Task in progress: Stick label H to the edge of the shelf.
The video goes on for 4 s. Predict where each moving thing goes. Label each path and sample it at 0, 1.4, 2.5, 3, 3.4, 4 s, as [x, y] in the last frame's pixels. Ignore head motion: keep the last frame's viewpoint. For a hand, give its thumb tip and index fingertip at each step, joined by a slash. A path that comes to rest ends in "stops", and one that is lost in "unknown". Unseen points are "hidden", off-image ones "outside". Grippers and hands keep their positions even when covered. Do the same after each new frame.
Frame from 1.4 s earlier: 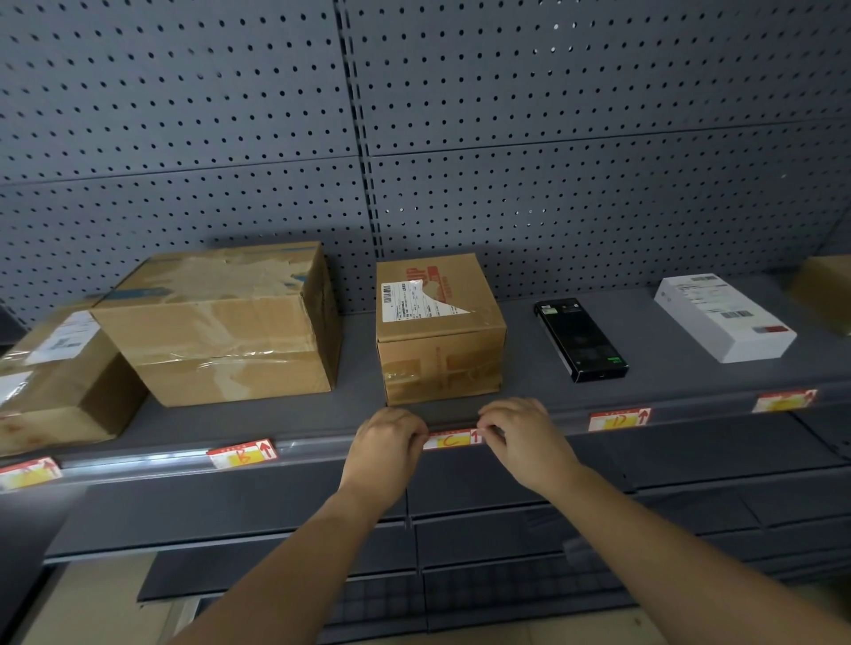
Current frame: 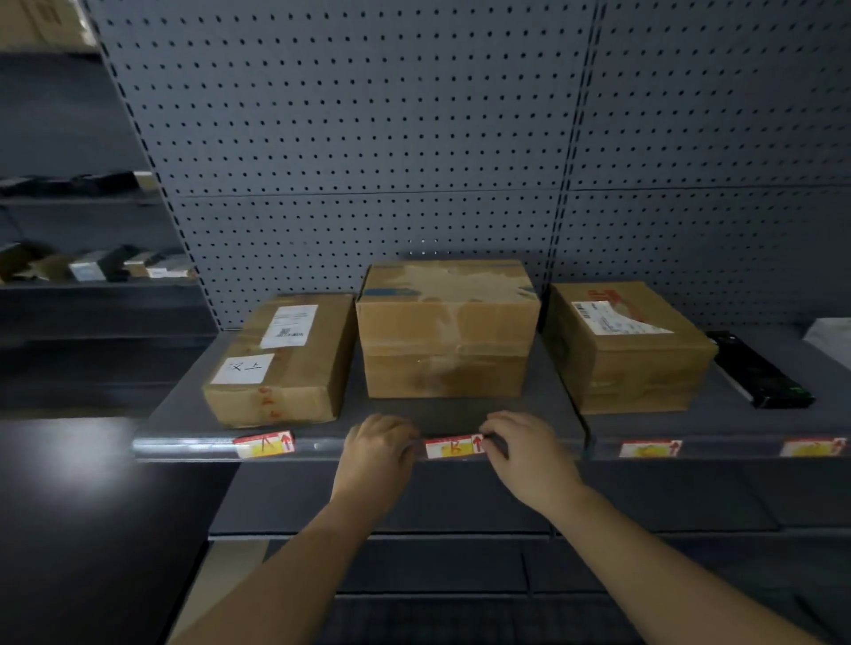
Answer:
left hand: [410, 451]/[418, 444] [425, 445]/[428, 446] [424, 448]/[427, 450] [385, 438]/[388, 421] [254, 442]/[259, 423] [231, 449]/[237, 438]
right hand: [484, 438]/[480, 430] [484, 446]/[482, 452] [483, 442]/[480, 449] [440, 422]/[440, 414] [302, 429]/[302, 415] [272, 439]/[274, 432]

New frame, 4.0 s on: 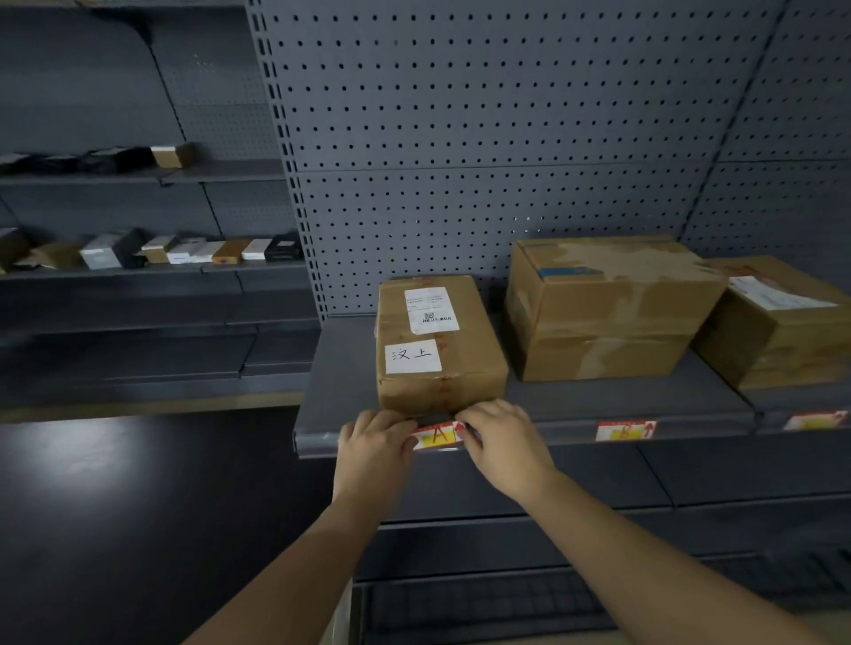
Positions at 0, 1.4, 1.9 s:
right hand: [461, 428]/[455, 421] [473, 428]/[470, 426] [474, 429]/[472, 428]

